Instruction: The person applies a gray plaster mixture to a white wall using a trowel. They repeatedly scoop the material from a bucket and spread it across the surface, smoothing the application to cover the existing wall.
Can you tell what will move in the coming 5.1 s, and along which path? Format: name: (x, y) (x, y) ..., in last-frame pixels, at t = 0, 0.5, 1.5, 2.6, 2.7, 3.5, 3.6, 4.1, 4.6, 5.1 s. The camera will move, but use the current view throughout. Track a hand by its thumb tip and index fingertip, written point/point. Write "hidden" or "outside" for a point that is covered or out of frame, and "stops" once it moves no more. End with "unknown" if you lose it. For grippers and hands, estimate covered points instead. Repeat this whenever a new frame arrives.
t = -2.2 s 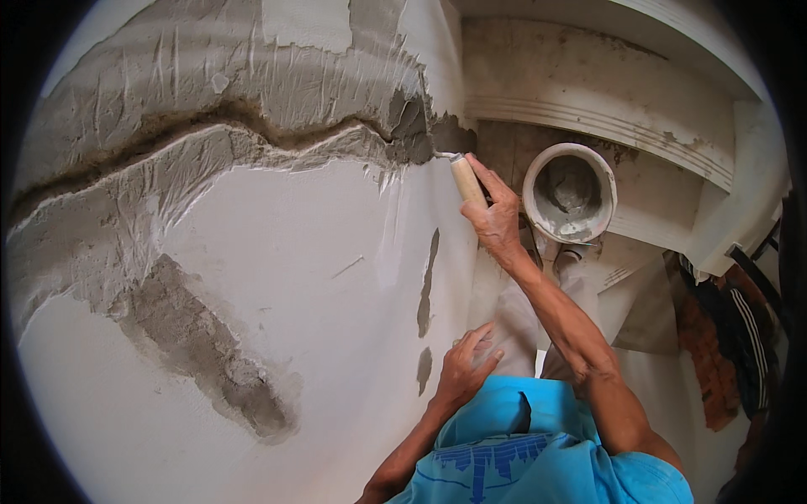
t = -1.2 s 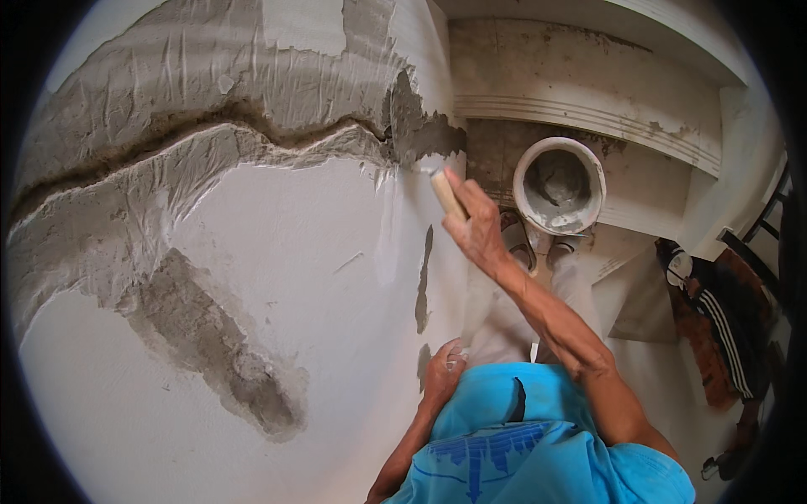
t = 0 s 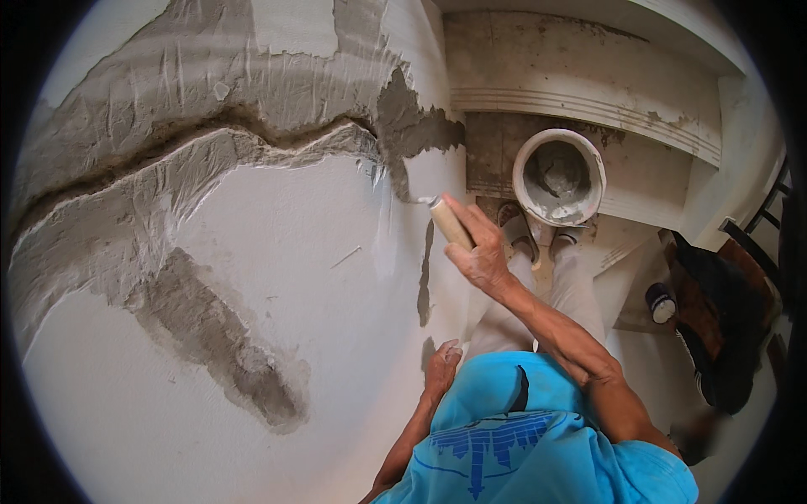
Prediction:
metal trowel with wooden handle: (414, 198) (414, 181) (433, 161) (435, 156) (426, 152) (419, 176) (420, 184) (411, 195) (410, 193) (403, 211)
right hand: (453, 240)/(448, 191) (458, 223)/(452, 173) (459, 208)/(457, 164) (460, 207)/(458, 160) (455, 202)/(454, 154) (454, 220)/(449, 173) (456, 225)/(452, 178) (453, 233)/(447, 185) (456, 231)/(448, 182) (446, 255)/(435, 209)

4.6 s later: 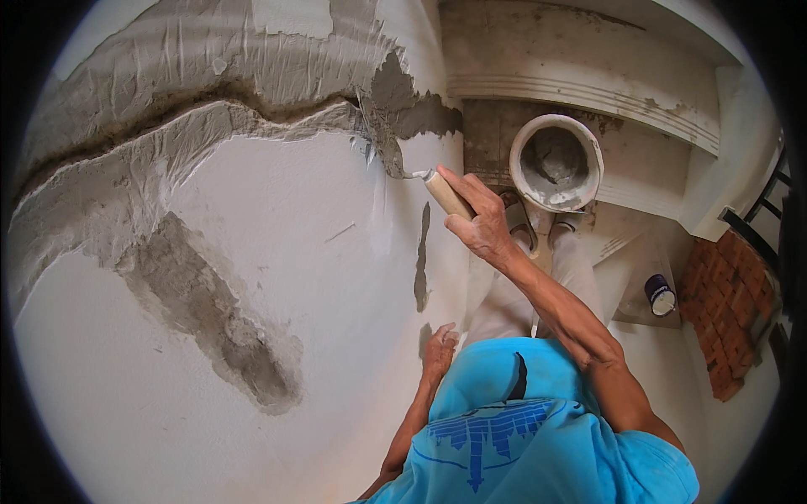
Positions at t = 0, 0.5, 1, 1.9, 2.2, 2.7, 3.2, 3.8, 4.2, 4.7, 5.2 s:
metal trowel with wooden handle: (406, 174) (399, 192) (401, 178) (569, 188) (567, 196) (563, 174) (562, 170) (550, 178) (463, 115) (444, 110) (422, 130)
left hand: (452, 336)/(453, 324) (451, 335)/(453, 323) (450, 330)/(451, 318) (515, 316)/(496, 299) (528, 327)/(506, 305) (533, 329)/(511, 306) (532, 329)/(511, 308) (499, 318)/(493, 309) (481, 325)/(478, 319) (479, 327)/(475, 319) (471, 328)/(469, 317)
right hand: (452, 212)/(444, 162) (442, 237)/(431, 190) (445, 225)/(434, 176) (600, 208)/(595, 188) (594, 180)/(591, 179) (583, 163)/(586, 165) (588, 168)/(580, 165) (606, 201)/(579, 183) (508, 161)/(496, 126) (484, 151)/(477, 113) (454, 184)/(450, 137)

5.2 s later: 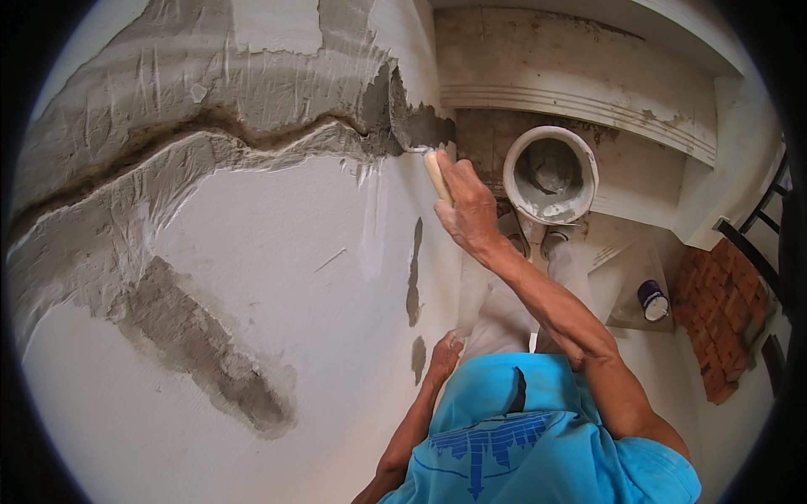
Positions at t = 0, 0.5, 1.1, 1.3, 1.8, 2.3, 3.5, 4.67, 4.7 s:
metal trowel with wooden handle: (414, 147) (421, 129) (423, 126) (411, 128) (417, 129) (434, 140) (419, 126) (435, 148) (435, 148)
right hand: (445, 202)/(442, 154) (457, 180)/(452, 134) (456, 180)/(456, 132) (445, 182)/(441, 134) (454, 184)/(448, 137) (465, 192)/(464, 147) (451, 178)/(448, 133) (462, 198)/(462, 155) (460, 197)/(460, 155)

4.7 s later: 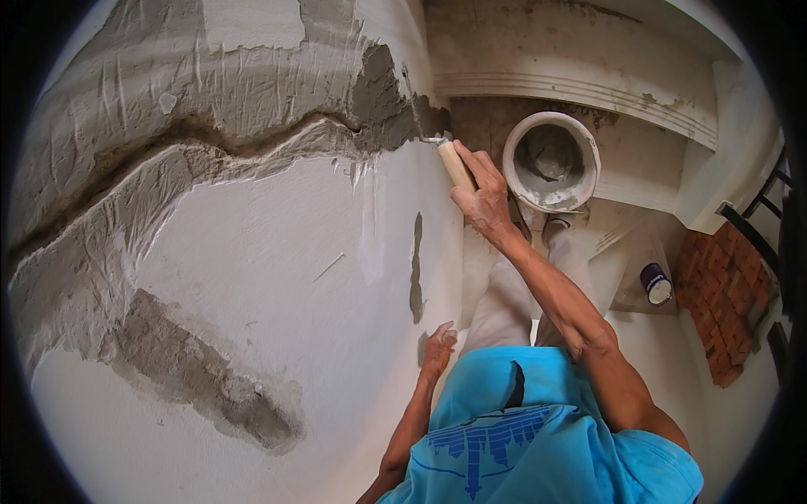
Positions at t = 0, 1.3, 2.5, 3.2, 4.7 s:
metal trowel with wooden handle: (431, 140) (424, 170) (426, 151) (413, 138) (412, 124)
right hand: (460, 190)/(459, 146) (461, 214)/(454, 172) (456, 201)/(455, 156) (444, 192)/(442, 146) (452, 178)/(444, 127)

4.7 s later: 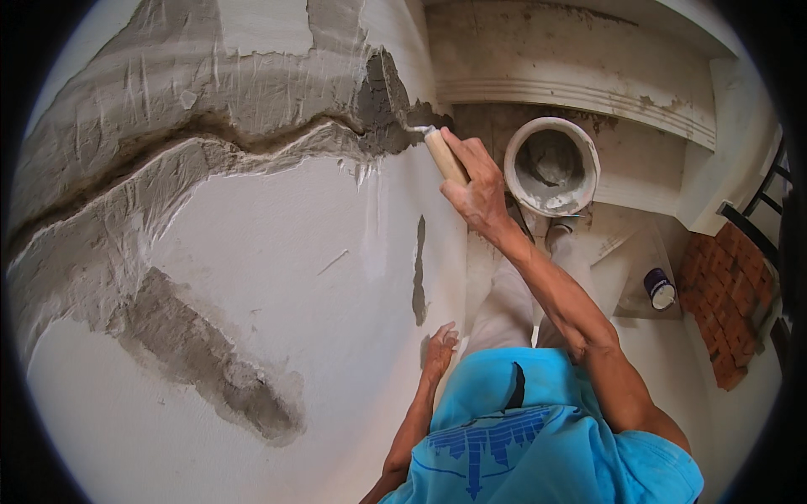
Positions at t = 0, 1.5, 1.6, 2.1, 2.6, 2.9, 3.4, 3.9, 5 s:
metal trowel with wooden handle: (414, 129) (419, 120) (414, 123) (412, 140) (397, 152) (373, 144) (400, 191) (395, 187) (465, 182)
left hand: (453, 336)/(453, 323) (454, 338)/(451, 328) (454, 339)/(451, 329) (455, 336)/(452, 327) (454, 335)/(453, 325) (457, 338)/(455, 327) (456, 324)/(456, 312) (458, 314)/(457, 300) (451, 317)/(453, 293)
right hand: (452, 181)/(445, 131) (451, 168)/(449, 123) (448, 171)/(444, 125) (450, 191)/(445, 142) (441, 207)/(434, 154) (422, 201)/(411, 145) (455, 242)/(442, 183) (444, 243)/(434, 182) (532, 273)/(494, 217)

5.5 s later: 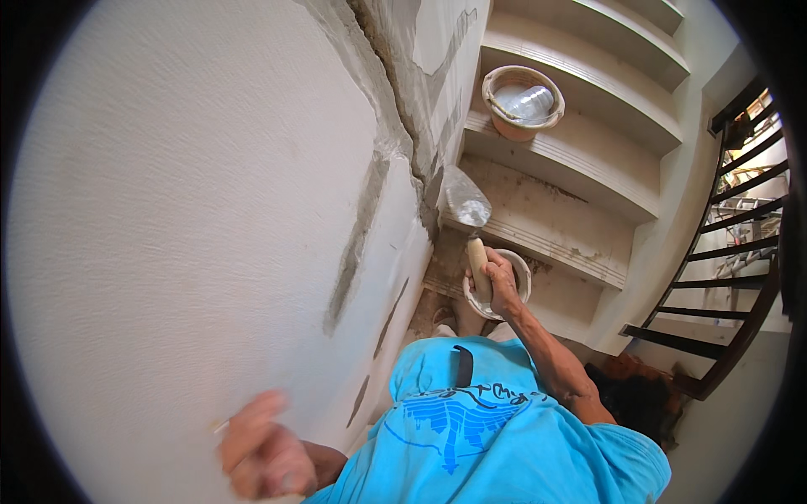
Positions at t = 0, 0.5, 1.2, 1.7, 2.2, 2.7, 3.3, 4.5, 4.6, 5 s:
metal trowel with wooden handle: (470, 220) (461, 220) (465, 215) (468, 218) (507, 265) (524, 294) (508, 302) (497, 289) stops
left hand: (298, 481)/(262, 441) (227, 495)/(164, 467) (221, 479)/(161, 451) (212, 473)/(153, 444) (222, 460)/(163, 427) (263, 411)/(235, 373) (263, 388)/(236, 345) (274, 277)/(174, 277) (277, 275)/(179, 274) (266, 271)/(177, 269)
right hand: (481, 267)/(469, 252) (463, 252)/(450, 244) (471, 244)/(451, 243) (467, 259)/(455, 252) (507, 294)/(506, 293) (525, 325)/(525, 318) (517, 326)/(523, 323) (508, 300)/(509, 292) stops

